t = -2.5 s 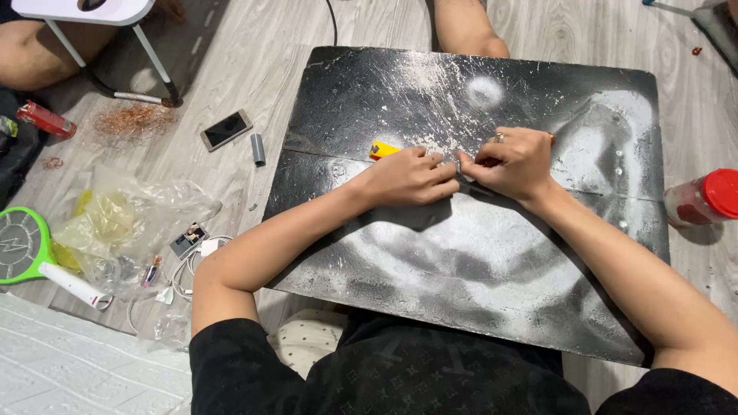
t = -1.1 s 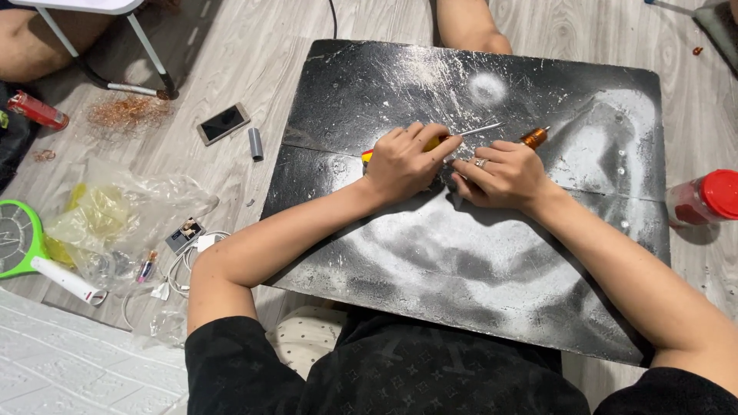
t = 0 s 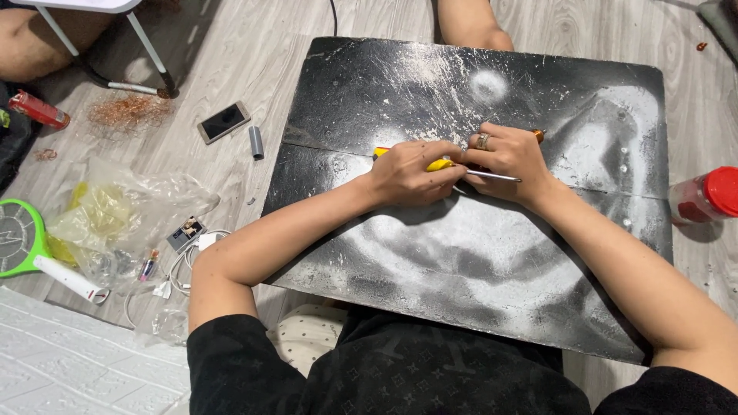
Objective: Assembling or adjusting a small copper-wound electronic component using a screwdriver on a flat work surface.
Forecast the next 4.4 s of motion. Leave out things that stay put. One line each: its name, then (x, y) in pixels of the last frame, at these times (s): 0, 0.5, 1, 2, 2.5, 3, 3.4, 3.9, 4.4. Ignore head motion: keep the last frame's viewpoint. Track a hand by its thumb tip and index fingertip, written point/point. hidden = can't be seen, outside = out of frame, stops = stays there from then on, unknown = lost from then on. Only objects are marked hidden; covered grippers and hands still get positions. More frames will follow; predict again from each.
yellow and red screwdriver: (443, 166) (438, 172) (434, 172) (433, 156) (430, 150) (427, 136) (421, 125) stops
copper-wound coil component: (507, 150) (503, 147) (502, 150) (499, 152) (499, 155) (495, 164) (498, 166) (501, 165) (503, 161)
left hand: (452, 170)/(459, 169) (454, 183)/(457, 179) (448, 180)/(451, 179) (448, 160)/(454, 149) (445, 153)/(446, 142) (442, 136)/(444, 126) (431, 124)/(436, 113) stops
right hand: (454, 164)/(467, 162) (456, 165)/(472, 163) (456, 167)/(472, 164) (455, 163)/(467, 162) (456, 158)/(464, 160) (466, 175)/(460, 154) (472, 179)/(456, 149) (471, 163)/(459, 118) (469, 153)/(465, 136)

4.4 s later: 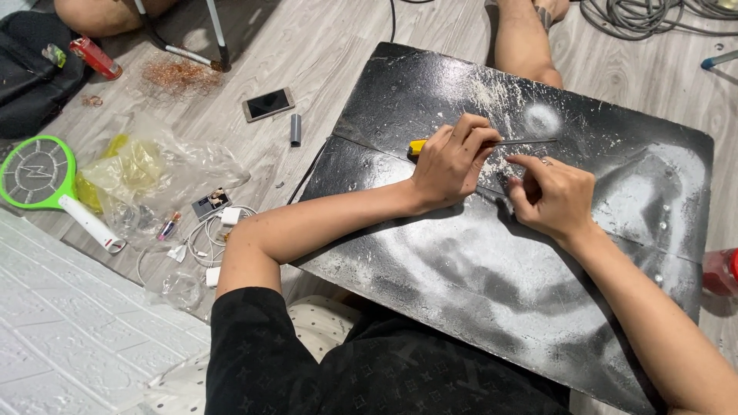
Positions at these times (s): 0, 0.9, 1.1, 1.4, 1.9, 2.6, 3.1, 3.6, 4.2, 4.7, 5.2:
yellow and red screwdriver: (477, 145) (482, 146) (474, 137) (477, 142) (480, 144) (482, 146) (478, 145) (478, 145) (473, 144) (475, 142) (453, 116)
copper-wound coil component: (547, 194) (556, 198) (557, 198) (558, 197) (557, 197) (556, 196) (555, 204) (555, 198) (555, 199) (562, 189) (558, 190)
left hand: (492, 146)/(498, 136) (494, 147)/(499, 138) (486, 139)/(492, 129) (488, 142)/(494, 134) (491, 146)/(495, 136) (494, 146)/(498, 138) (491, 145)/(495, 137) (492, 147)/(495, 139) (486, 145)/(493, 139) (486, 145)/(493, 136) (467, 113)/(473, 101)
right hand: (514, 180)/(513, 163) (524, 163)/(527, 154) (526, 163)/(528, 153) (525, 162)/(524, 157) (530, 162)/(525, 159) (544, 152)/(536, 166) (549, 147)/(553, 171) (537, 160)/(541, 175) (555, 153)/(538, 166) (527, 178)/(522, 164) (546, 181)/(526, 172)

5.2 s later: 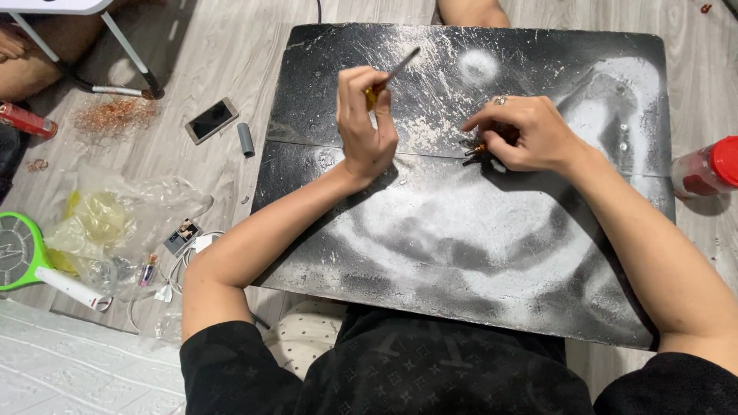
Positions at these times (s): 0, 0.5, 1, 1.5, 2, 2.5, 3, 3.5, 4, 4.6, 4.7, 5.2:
yellow and red screwdriver: (374, 92) (365, 79) (386, 93) (384, 84) (378, 91) (417, 121) (427, 144) (426, 154) (429, 140) (431, 143) (430, 140) (422, 131)
copper-wound coil component: (504, 138) (500, 131) (505, 128) (510, 121) (509, 126) (525, 117) (519, 119) stops
left hand: (388, 85)/(388, 71) (378, 72)/(380, 61) (402, 90)/(409, 85) (397, 80)/(401, 76) (391, 84)/(394, 78) (429, 122)/(432, 112) (438, 145)/(442, 137) (435, 154)/(433, 148) (435, 147)/(433, 138) (444, 158)/(435, 137) (446, 155)/(436, 135) (443, 137)/(431, 135)
right hand: (490, 132)/(468, 128) (490, 142)/(472, 88) (494, 140)/(487, 111) (507, 130)/(505, 99) (475, 117)/(481, 117) (447, 147)/(449, 90) (444, 146)/(438, 143) (447, 131)/(447, 129) (444, 134)/(448, 135) (445, 140)/(451, 139) stops

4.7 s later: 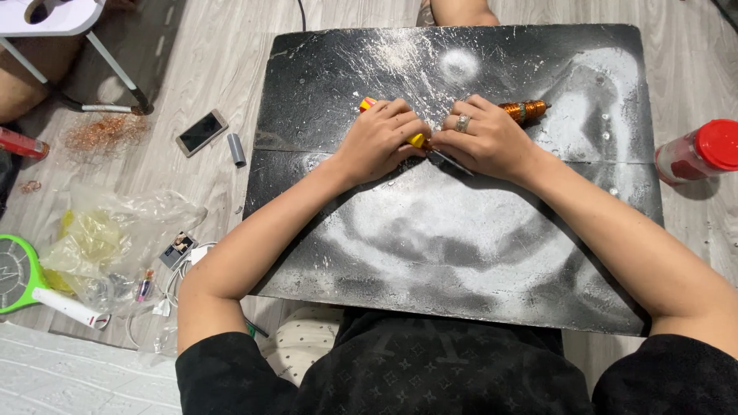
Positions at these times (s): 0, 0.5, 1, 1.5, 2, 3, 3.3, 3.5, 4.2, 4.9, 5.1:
yellow and red screwdriver: (416, 139) (407, 131) (400, 122) (397, 123) (414, 132) (421, 162) (422, 161) (421, 156) (411, 150) (407, 142) (400, 130)
left hand: (432, 153)/(422, 133) (428, 136)/(416, 134) (417, 117)/(415, 115) (409, 114)/(413, 113) (429, 135)/(428, 124) (428, 162)/(425, 160) (431, 166)/(435, 152) (424, 164)/(433, 150) (423, 153)/(424, 141) (419, 137)/(421, 132) (411, 126)/(419, 117)
right hand: (432, 141)/(438, 139) (435, 138)/(442, 139) (440, 125)/(438, 127) (445, 131)/(440, 128) (447, 136)/(430, 139) (443, 131)/(463, 136) (442, 137)/(473, 139) (444, 130)/(468, 130) (445, 133)/(477, 132) (443, 128)/(480, 138) (446, 134)/(466, 142)

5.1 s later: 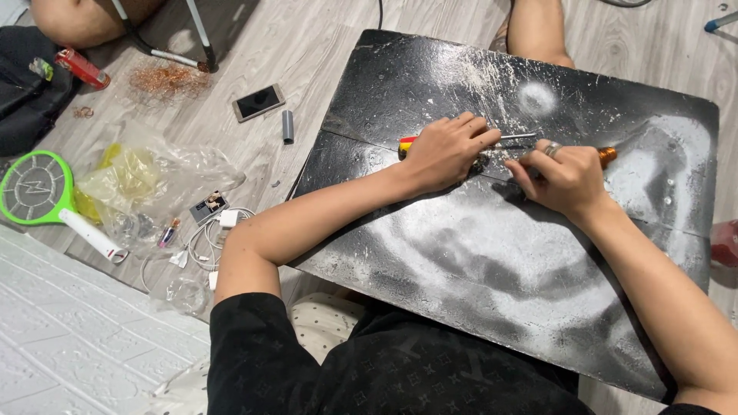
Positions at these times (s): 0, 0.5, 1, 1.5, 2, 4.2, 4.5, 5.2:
yellow and red screwdriver: (466, 142) (471, 132) (478, 149) (482, 157) (476, 176) (474, 171) stops
left hand: (477, 141)/(488, 134) (476, 127)/(491, 133) (493, 157)/(494, 155) (492, 158)/(498, 163) (492, 177)/(493, 177) unknown
right hand: (510, 156)/(528, 169) (510, 166)/(514, 175) (504, 174)/(516, 180) (507, 173)/(511, 172) (506, 158)/(516, 160) (502, 167)/(516, 170) (501, 169)/(515, 168) (506, 158)/(513, 159)

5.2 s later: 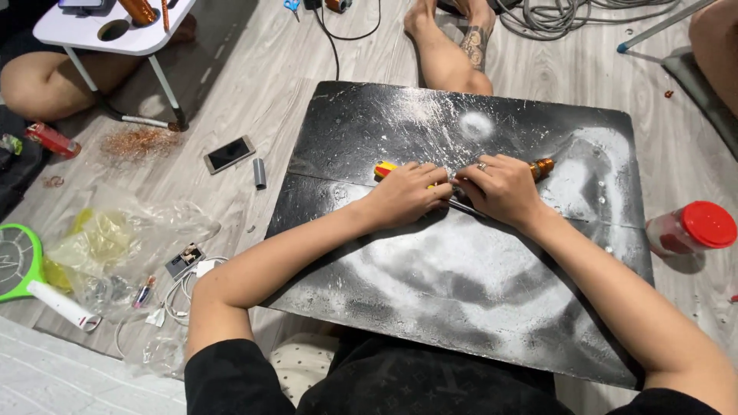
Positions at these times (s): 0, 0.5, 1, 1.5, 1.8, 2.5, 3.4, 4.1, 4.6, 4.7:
yellow and red screwdriver: (434, 189) (432, 186) (428, 180) (424, 172) (424, 167) (437, 196) (435, 196) (426, 179) (425, 163) (428, 166)
copper-wound coil component: (517, 179) (515, 178) (507, 173) (515, 171) (514, 174) (505, 174) (503, 177) (512, 184) (501, 181) (502, 181)
left hand: (449, 200)/(443, 191) (447, 196)/(452, 170) (449, 185)/(442, 183) (441, 168)/(434, 173) (437, 162)/(435, 169) (448, 197)/(454, 202) (446, 199)/(443, 194) (436, 184)/(443, 178) (438, 164)/(437, 167) (439, 168)/(446, 171)
right hand: (459, 176)/(465, 177) (457, 180)/(461, 178) (457, 181)/(462, 180) (463, 171)/(468, 174) (465, 171)/(468, 174) (459, 180)/(463, 184) (457, 182)/(479, 186) (460, 181)/(486, 184) (457, 193)/(463, 193) (458, 185)/(463, 191)

